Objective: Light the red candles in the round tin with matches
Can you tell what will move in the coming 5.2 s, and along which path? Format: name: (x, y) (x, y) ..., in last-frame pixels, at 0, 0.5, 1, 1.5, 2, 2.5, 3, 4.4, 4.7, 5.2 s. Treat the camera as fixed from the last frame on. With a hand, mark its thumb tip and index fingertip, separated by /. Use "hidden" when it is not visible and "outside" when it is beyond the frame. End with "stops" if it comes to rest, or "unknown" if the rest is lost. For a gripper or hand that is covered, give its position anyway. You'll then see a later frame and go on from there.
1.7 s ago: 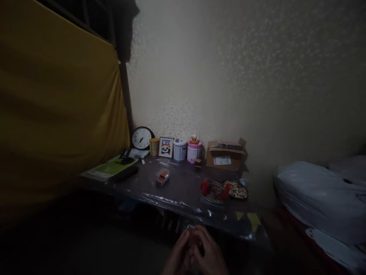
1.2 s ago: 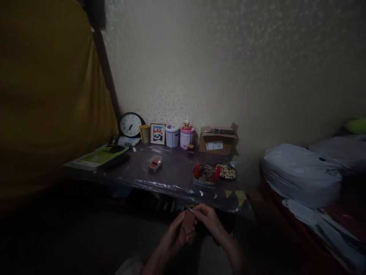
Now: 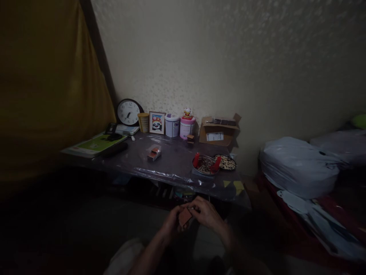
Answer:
orange-brown matchbox: (185, 217) (186, 220) (186, 220) (185, 213) (185, 215) (185, 215) (183, 213) (182, 207) stops
wooden matchstick: hidden hidden hidden (193, 202) (192, 206) (190, 211) (193, 206) hidden hidden hidden
left hand: (185, 209)/(192, 205) (185, 211)/(193, 209) (186, 213)/(194, 211) (182, 206)/(188, 201) (182, 206)/(188, 203) (183, 208)/(190, 203) (180, 204)/(185, 203) (180, 204)/(181, 196) (181, 202)/(182, 195) (180, 201)/(183, 203)
right hand: (192, 209)/(186, 209) (193, 213)/(190, 214) (194, 212)/(192, 217) (197, 203)/(194, 205) (194, 208)/(190, 211) (191, 207)/(190, 211) (194, 203)/(192, 204) (184, 216)/(184, 200) (185, 217)/(184, 198) (185, 212)/(184, 206)

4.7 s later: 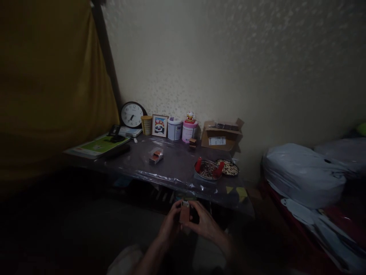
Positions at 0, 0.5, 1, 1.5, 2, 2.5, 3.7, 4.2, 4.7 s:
orange-brown matchbox: (185, 213) (185, 213) (188, 207) (189, 205) (188, 205) (187, 202) (166, 210) (160, 209) (162, 211)
wooden matchstick: hidden hidden hidden (196, 199) (195, 199) (193, 200) (217, 186) (218, 178) (216, 171)
left hand: (182, 207)/(183, 200) (181, 206)/(184, 208) (185, 208)/(187, 202) (183, 207)/(185, 203) (184, 207)/(185, 204) (182, 205)/(185, 203) (165, 211)/(166, 209) (150, 221)/(153, 212) (154, 220)/(157, 214)
right hand: (186, 224)/(185, 203) (186, 218)/(185, 212) (190, 211)/(189, 209) (203, 197)/(201, 196) (195, 201)/(191, 202) (198, 198)/(195, 200) (224, 190)/(219, 191) (225, 181)/(220, 181) (223, 173)/(219, 173)

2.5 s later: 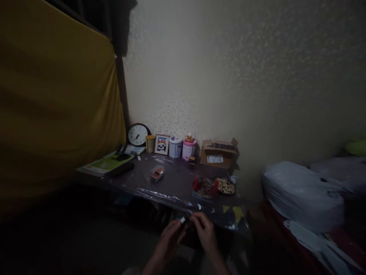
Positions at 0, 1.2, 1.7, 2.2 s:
orange-brown matchbox: (184, 221) (164, 229) (158, 228) (160, 230)
wooden matchstick: (190, 219) (210, 205) (211, 197) (209, 190)
left hand: (179, 224)/(182, 222) (163, 230)/(165, 228) (149, 240)/(152, 231) (153, 238)/(156, 233)
right hand: (194, 217)/(192, 219) (215, 208)/(212, 210) (216, 199)/(214, 200) (215, 192)/(212, 192)

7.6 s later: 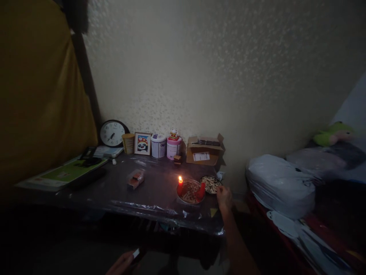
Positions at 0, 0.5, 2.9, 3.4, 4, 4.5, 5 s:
orange-brown matchbox: hidden (165, 243) hidden (165, 236) (167, 252) (165, 254) (167, 263)
right hand: (219, 187)/(218, 189) (176, 235)/(174, 231) unknown

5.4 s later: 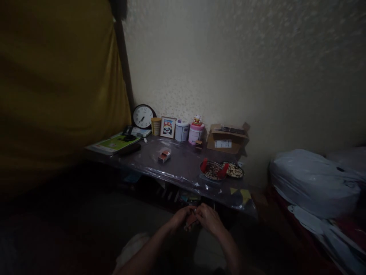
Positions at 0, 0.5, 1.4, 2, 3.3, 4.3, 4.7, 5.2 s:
orange-brown matchbox: (191, 218) (192, 220) (192, 221) (192, 221) (192, 217) (190, 208) (189, 205) (187, 201)
left hand: (192, 212)/(199, 210) (192, 216)/(199, 211) (192, 216)/(199, 211) (192, 216)/(199, 213) (193, 211)/(199, 208) (189, 203)/(195, 197) (188, 200)/(193, 193) (184, 197)/(188, 190)
right hand: (198, 213)/(196, 216) (199, 214)/(197, 218) (200, 214)/(197, 217) (199, 214)/(197, 217) (199, 212)/(195, 213) (205, 196)/(204, 196) (206, 194)/(205, 193) (200, 197)/(196, 199)

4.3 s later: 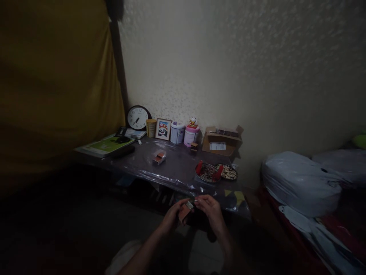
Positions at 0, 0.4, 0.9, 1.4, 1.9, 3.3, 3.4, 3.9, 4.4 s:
orange-brown matchbox: (185, 212) (184, 208) (182, 204) stops
left hand: (184, 207)/(190, 200) (183, 204)/(188, 196) (179, 200)/(183, 193) (182, 200)/(185, 193) (180, 202)/(183, 196) (181, 210)/(182, 202) (181, 210)/(182, 203) (183, 212)/(183, 204) (179, 207)/(181, 200)
right hand: (200, 198)/(199, 199) (201, 196)/(200, 196) (195, 200)/(191, 201) (187, 211)/(191, 196) (184, 214)/(187, 198) (187, 209)/(188, 203) (186, 209)/(187, 203) (187, 210)/(188, 203) (197, 200)/(193, 199)

